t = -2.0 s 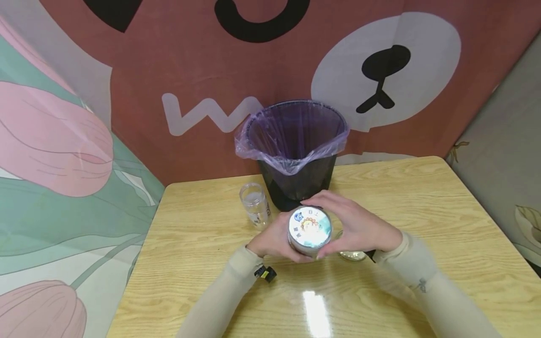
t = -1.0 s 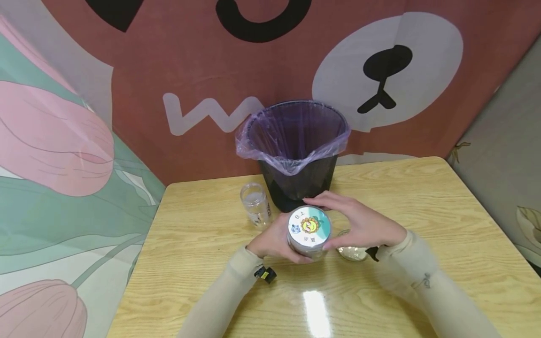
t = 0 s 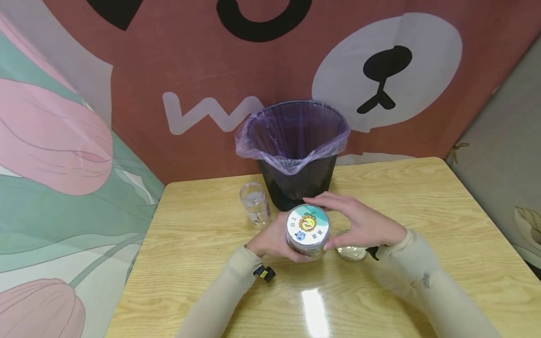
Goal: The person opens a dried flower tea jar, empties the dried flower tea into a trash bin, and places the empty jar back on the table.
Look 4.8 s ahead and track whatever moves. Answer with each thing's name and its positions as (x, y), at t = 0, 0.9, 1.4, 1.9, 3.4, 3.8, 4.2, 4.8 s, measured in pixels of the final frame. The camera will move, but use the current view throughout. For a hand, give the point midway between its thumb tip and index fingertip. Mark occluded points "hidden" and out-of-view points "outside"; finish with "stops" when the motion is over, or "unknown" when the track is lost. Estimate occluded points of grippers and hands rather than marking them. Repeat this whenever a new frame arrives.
clear plastic jar of dried flower tea: (307, 242) (306, 240) (304, 236) (304, 233) stops
jar lid with white and teal cartoon label: (308, 223) (308, 221) (314, 216) (322, 212) (343, 199) (343, 201) (345, 199) (348, 199)
right hand: (315, 225) (311, 223) (317, 218) (325, 214) (346, 203) (344, 201) stops

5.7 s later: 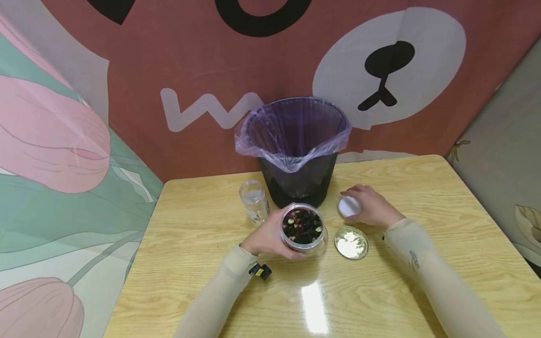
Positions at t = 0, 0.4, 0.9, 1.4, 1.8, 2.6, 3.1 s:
clear plastic jar of dried flower tea: (302, 230) (303, 230) (302, 230) (303, 232) (304, 232) (265, 173) (252, 125)
left hand: (310, 235) (311, 235) (310, 235) (311, 237) (313, 237) (276, 170) (259, 123)
right hand: (346, 208) (348, 212) (348, 201) (352, 131) (303, 142) (305, 161) (303, 163)

